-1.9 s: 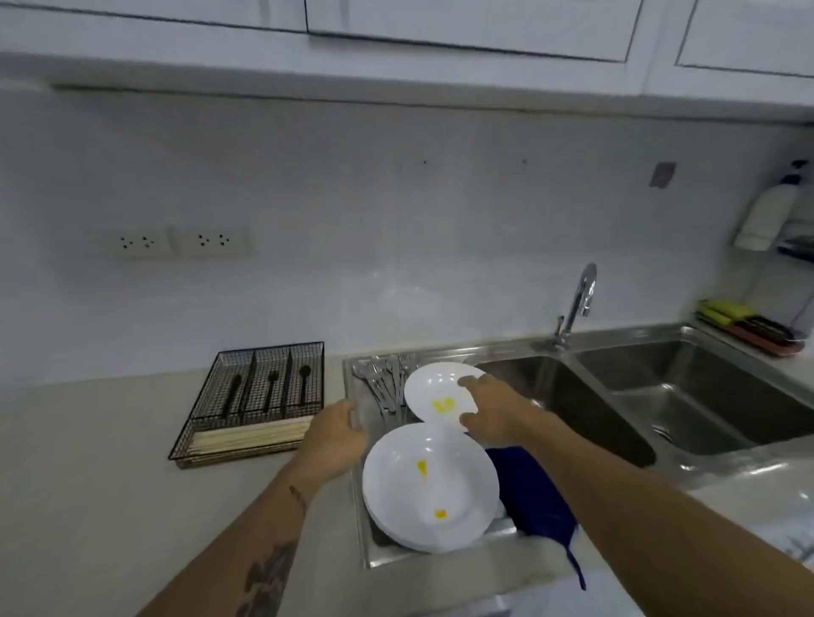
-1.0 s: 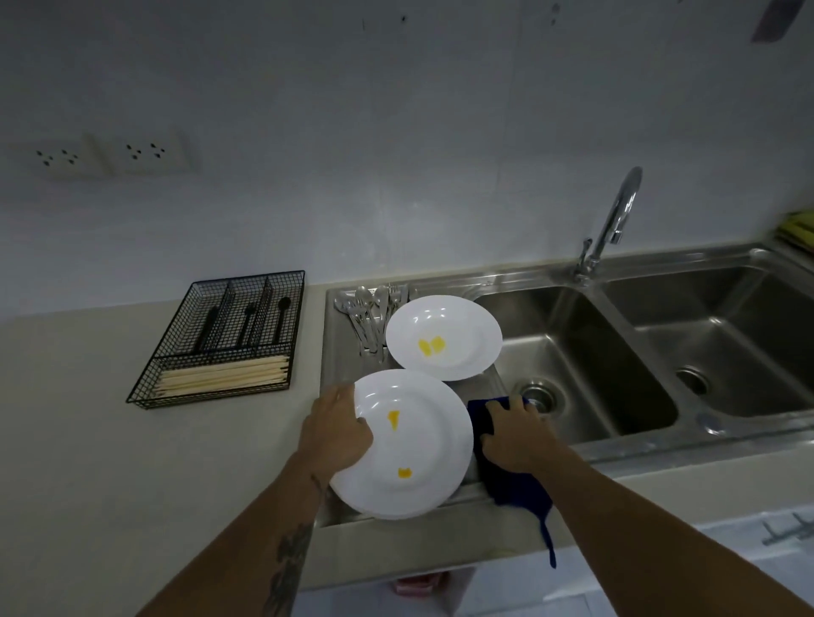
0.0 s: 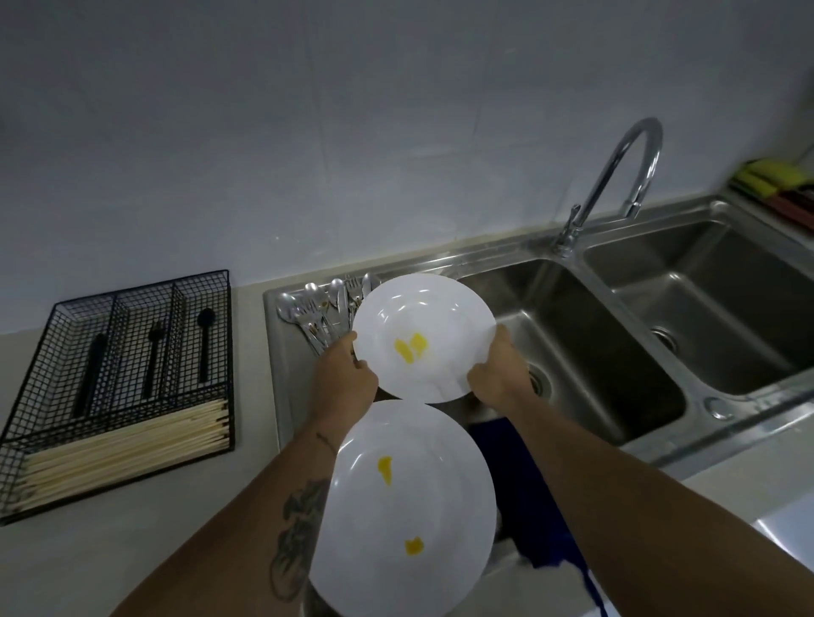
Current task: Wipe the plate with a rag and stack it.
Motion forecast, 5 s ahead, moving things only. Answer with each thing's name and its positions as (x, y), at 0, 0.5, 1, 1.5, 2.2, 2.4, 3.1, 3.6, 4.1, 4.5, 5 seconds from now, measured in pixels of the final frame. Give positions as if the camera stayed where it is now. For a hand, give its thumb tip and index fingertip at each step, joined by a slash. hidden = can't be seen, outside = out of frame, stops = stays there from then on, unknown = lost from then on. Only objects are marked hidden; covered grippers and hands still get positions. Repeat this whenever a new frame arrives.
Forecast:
white plate: (425, 338) (434, 357) (399, 428) (391, 450) (421, 445) (421, 447) (431, 440) (415, 421) (427, 422) (428, 455) (414, 432)
dark blue rag: (529, 499) (529, 499) (535, 498) (533, 476) (458, 474) (449, 496) (435, 517) (461, 394) (396, 404) (485, 431) (510, 456)
left hand: (358, 365)/(356, 334) (394, 406)/(373, 347) (356, 506)/(310, 439) (320, 522)/(293, 445) (330, 498)/(327, 414) (314, 500)/(315, 416) (312, 455)/(310, 392) (284, 445)/(295, 386) (280, 450)/(288, 392) (295, 451)/(327, 395) (290, 445)/(301, 385)
right hand: (480, 373)/(491, 335) (523, 395)/(511, 352) (528, 485)/(518, 440) (510, 507)/(513, 438) (447, 505)/(450, 439) (440, 527)/(439, 466) (448, 566)/(432, 470) (444, 448)/(448, 352) (390, 440)/(390, 352) (470, 439)/(445, 336) (506, 486)/(505, 386)

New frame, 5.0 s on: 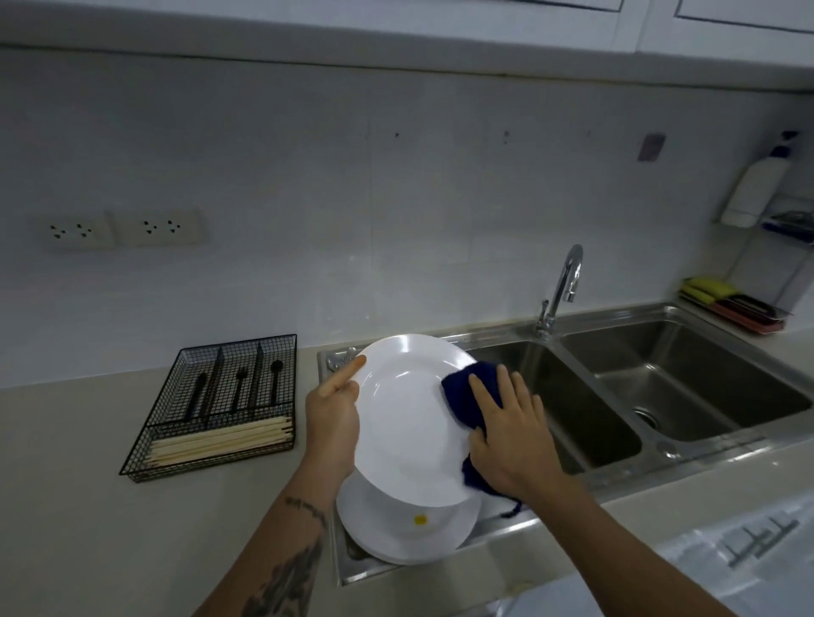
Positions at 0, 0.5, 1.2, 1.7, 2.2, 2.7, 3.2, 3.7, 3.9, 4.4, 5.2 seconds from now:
white plate: (424, 420) (413, 396) (425, 400) (431, 390) (454, 395) (428, 396) (411, 362) (425, 390) (430, 390) (430, 395) (436, 372)
dark blue rag: (477, 407) (420, 448) (422, 376) (406, 376) (430, 343) (448, 388) (422, 385) (477, 348) (478, 330) (479, 351) (491, 340)
left hand: (354, 391)/(364, 358) (340, 383)/(352, 348) (350, 374)/(365, 340) (356, 367)/(367, 331) (369, 365)/(382, 330) (358, 366)/(372, 330) (349, 362)/(349, 331) (393, 367)/(400, 345) (394, 344)/(406, 319) (386, 338)/(405, 311) (360, 344)/(376, 317)
right hand: (475, 424)/(476, 372) (434, 453)/(399, 414) (430, 403)/(421, 351) (414, 408)/(396, 350) (421, 374)/(416, 314) (442, 417)/(435, 361) (438, 409)/(413, 373) (466, 366)/(455, 323) (475, 340)/(480, 293) (481, 368)/(487, 316) (497, 346)/(496, 305)

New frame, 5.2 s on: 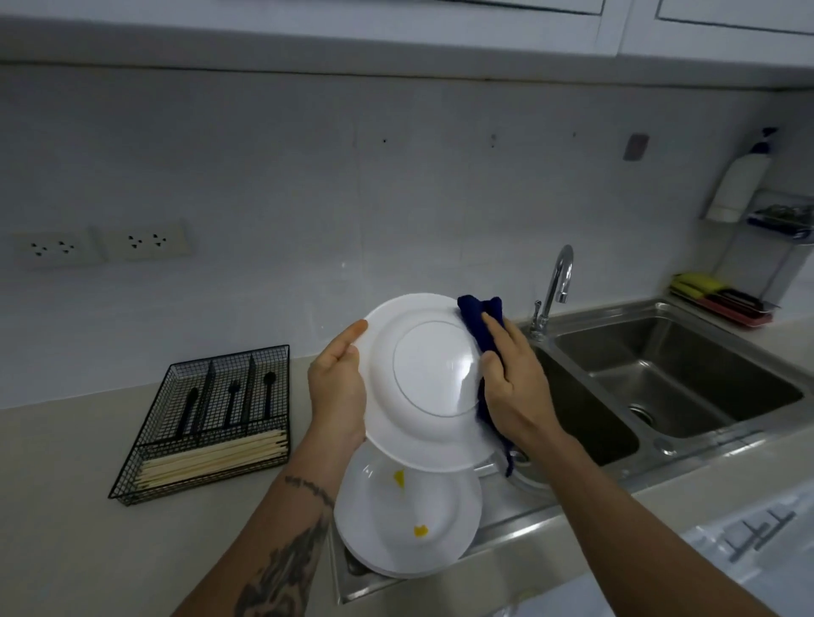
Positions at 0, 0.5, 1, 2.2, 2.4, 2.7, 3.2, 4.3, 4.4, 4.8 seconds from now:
white plate: (430, 380) (450, 373) (406, 387) (424, 425) (413, 426) (346, 408) (195, 453) (181, 586) (182, 589) (182, 593)
dark blue rag: (485, 346) (432, 368) (436, 357) (459, 355) (441, 353) (413, 386) (228, 459) (238, 575) (237, 580) (236, 582)
left hand: (352, 355)/(368, 327) (376, 352)/(387, 322) (348, 334)/(358, 312) (387, 361)/(405, 338) (373, 358)/(386, 329) (311, 361)/(320, 340) (151, 437)/(160, 391) (85, 605)/(106, 555) (86, 607)/(105, 557) outside/(99, 568)
right hand: (491, 352)/(488, 310) (422, 425)/(403, 366) (439, 344)/(431, 303) (460, 345)/(444, 311) (437, 337)/(418, 302) (398, 370)/(385, 330) (242, 468)/(206, 428) (235, 562)/(220, 515) (235, 568)/(217, 522) (235, 579)/(219, 530)

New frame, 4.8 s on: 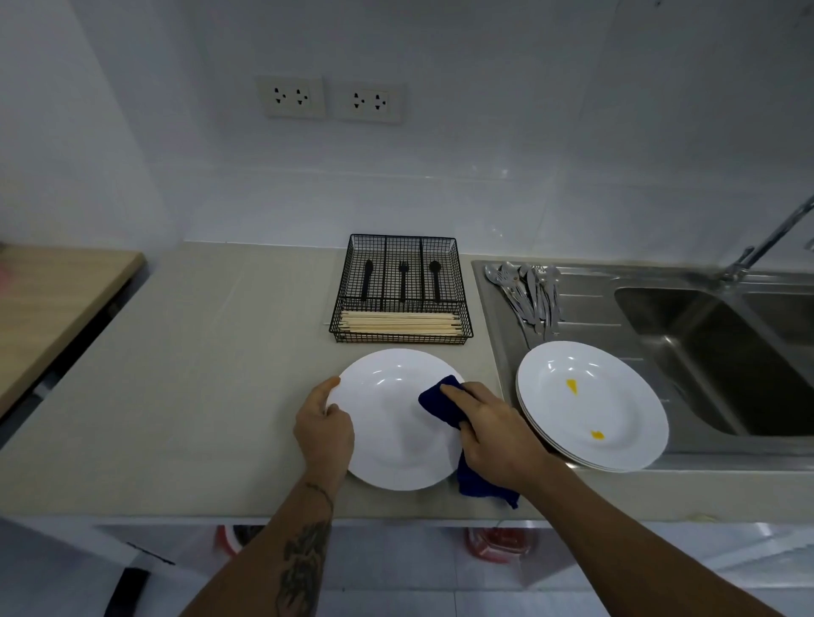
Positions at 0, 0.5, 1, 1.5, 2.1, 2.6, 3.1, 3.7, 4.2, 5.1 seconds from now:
white plate: (593, 406) (593, 406) (593, 406) (603, 404) (605, 392) (609, 382) (610, 373) (609, 346) (597, 355) (645, 347)
dark blue rag: (462, 424) (539, 408) (658, 422) (665, 425) (645, 418) (622, 385) (582, 346) (574, 313) (633, 315) (596, 332)
left hand: (333, 416)/(339, 381) (420, 364)/(428, 339) (540, 395)/(526, 366) (534, 386)/(515, 356) (544, 379)/(548, 345) (540, 349)/(547, 307) (539, 323)/(553, 278) (534, 292)/(546, 248) (549, 270)/(575, 231) (569, 273)/(578, 236)
right hand: (462, 420)/(445, 380) (544, 402)/(533, 357) (663, 417)/(648, 375) (669, 419)/(644, 381) (649, 412)/(628, 376) (626, 368)/(629, 340) (576, 362)/(592, 314) (567, 317)/(592, 269) (623, 310)/(643, 240) (602, 324)/(624, 267)

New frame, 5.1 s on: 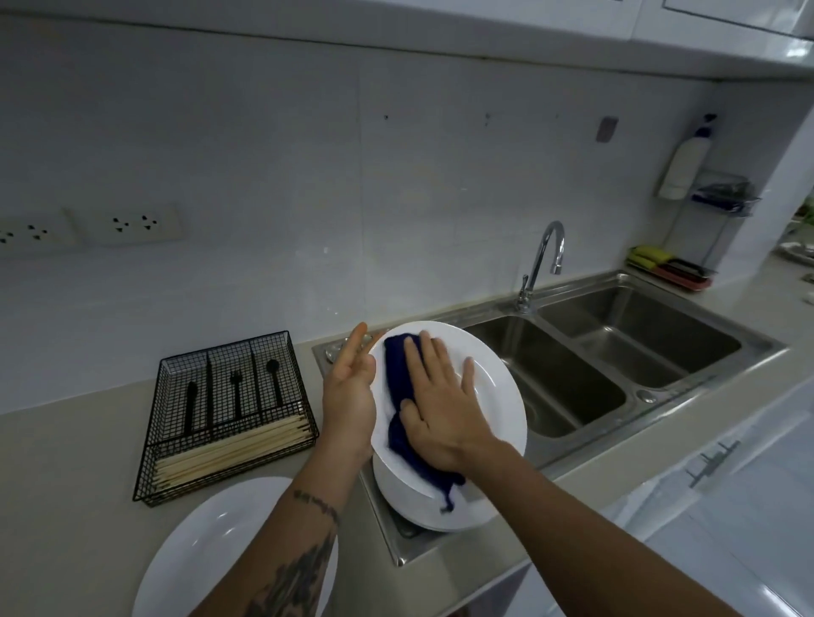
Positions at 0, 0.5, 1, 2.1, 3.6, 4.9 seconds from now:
white plate: (446, 411) (447, 410) (411, 366) (427, 390) (441, 335) (427, 356)
dark blue rag: (408, 407) (402, 407) (415, 417) (487, 378) (465, 379) (470, 350)
left hand: (368, 359)/(366, 323) (370, 364)/(368, 322) (334, 337)/(323, 304) (401, 343)/(425, 315) (372, 313)/(365, 285) (371, 314)/(371, 280)
right hand: (410, 399)/(414, 339) (403, 397)/(406, 338) (416, 397)/(408, 357) (475, 363)/(470, 326) (461, 395)/(464, 342) (473, 325)/(473, 280)

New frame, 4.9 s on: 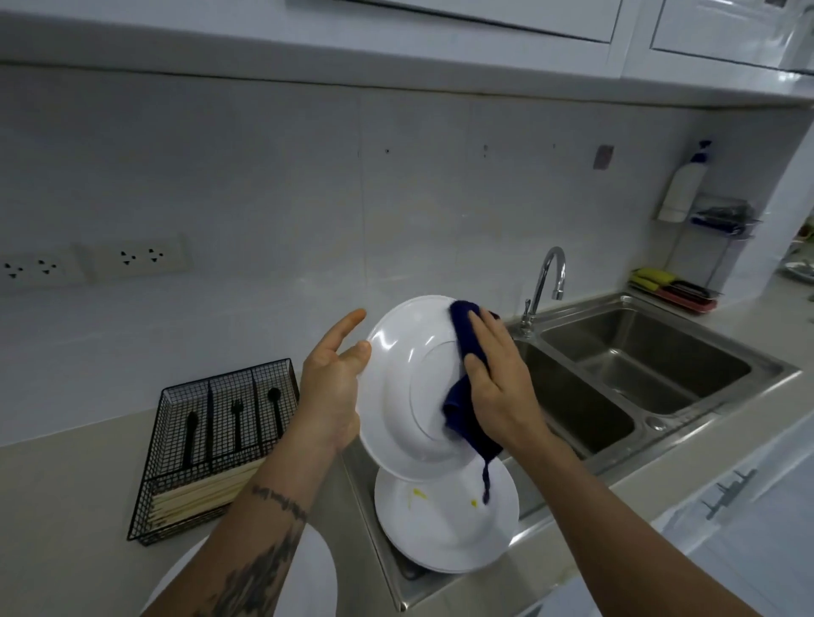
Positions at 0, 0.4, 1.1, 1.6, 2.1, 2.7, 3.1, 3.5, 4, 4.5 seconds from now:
white plate: (426, 388) (415, 376) (410, 414) (387, 406) (386, 417) (310, 508) (262, 574) outside outside outside
dark blue rag: (469, 382) (484, 408) (461, 385) (434, 416) (435, 473) (291, 492) (251, 568) (303, 553) (306, 567) (350, 529)
left hand: (369, 346)/(369, 312) (339, 346)/(332, 314) (388, 355)/(399, 304) (353, 355)/(339, 322) (307, 421)/(276, 377) (211, 510)/(185, 456) (152, 591)/(128, 529) outside outside outside/(135, 600)
right hand: (472, 356)/(471, 310) (491, 379)/(496, 339) (461, 357)/(451, 311) (446, 432)/(427, 391) (419, 457)/(389, 424) (304, 527)/(269, 478) (271, 604)/(218, 563) (328, 555)/(277, 530) (331, 564)/(282, 539) (366, 533)/(328, 497)

